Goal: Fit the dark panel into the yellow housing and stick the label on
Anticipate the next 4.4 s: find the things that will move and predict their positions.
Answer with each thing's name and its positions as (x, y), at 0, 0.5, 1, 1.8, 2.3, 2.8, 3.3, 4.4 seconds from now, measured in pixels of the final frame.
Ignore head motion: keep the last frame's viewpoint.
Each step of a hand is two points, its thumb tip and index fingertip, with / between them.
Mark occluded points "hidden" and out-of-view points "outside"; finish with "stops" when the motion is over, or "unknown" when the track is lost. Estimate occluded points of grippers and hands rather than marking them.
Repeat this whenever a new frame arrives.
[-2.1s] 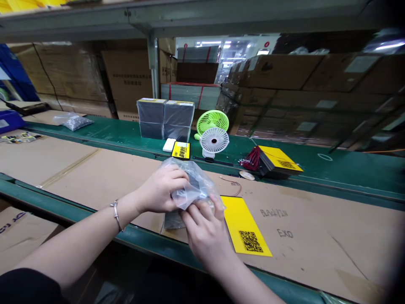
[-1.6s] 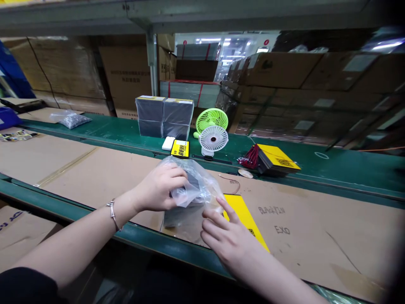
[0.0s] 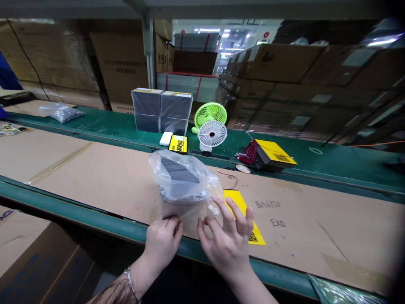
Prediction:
clear plastic bag: (187, 184) (187, 183) (187, 187) (190, 188) (181, 180) (177, 181) (177, 177) (175, 208)
left hand: (179, 225)/(181, 222) (184, 226)/(185, 220) (181, 233)/(185, 220) (155, 199)/(166, 200) (145, 192)/(152, 188) (156, 185)/(156, 169) (157, 178)/(162, 165) (161, 176)/(159, 176)
right hand: (204, 219)/(206, 221) (202, 221)/(230, 202) (201, 220)/(204, 232) (224, 183)/(225, 184) (214, 172)/(216, 167) (205, 183)/(202, 161) (199, 156)/(193, 154) (189, 175)/(188, 177)

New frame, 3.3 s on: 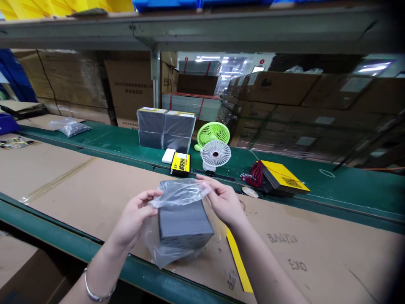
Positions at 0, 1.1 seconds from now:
clear plastic bag: (178, 207) (175, 241)
left hand: (156, 208)/(162, 192) (160, 201)/(159, 200)
right hand: (202, 184)/(196, 181) (191, 200)/(190, 202)

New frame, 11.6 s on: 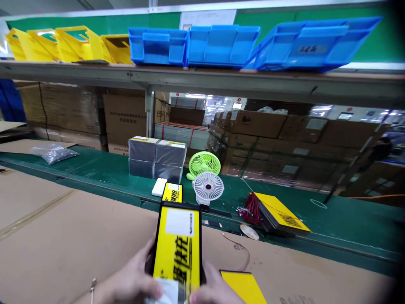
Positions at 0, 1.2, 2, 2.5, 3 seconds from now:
clear plastic bag: (163, 293) (176, 198) (170, 211) (163, 284) (173, 268)
stack of dark panels with yellow printed faces: (178, 249) (176, 182) (177, 182) (176, 189) (176, 188)
left hand: (160, 292)/(172, 237) (168, 168)/(171, 168) (177, 180)/(182, 176) (178, 175)/(180, 171) (167, 207)/(165, 196)
right hand: (193, 302)/(182, 250) (187, 171)/(186, 171) (180, 197)/(171, 192) outside (187, 212)/(189, 207)

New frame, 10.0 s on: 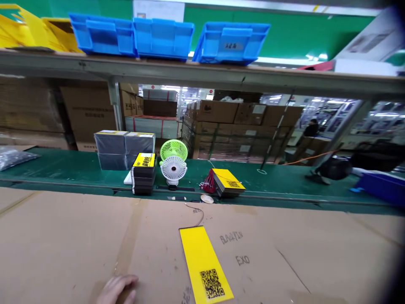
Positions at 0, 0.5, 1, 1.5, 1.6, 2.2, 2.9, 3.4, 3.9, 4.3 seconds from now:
yellow housing with QR code and wire: (205, 263) (205, 263) (156, 257) (137, 238) (141, 233) (138, 230) (142, 224) (143, 224) (146, 224) (146, 222)

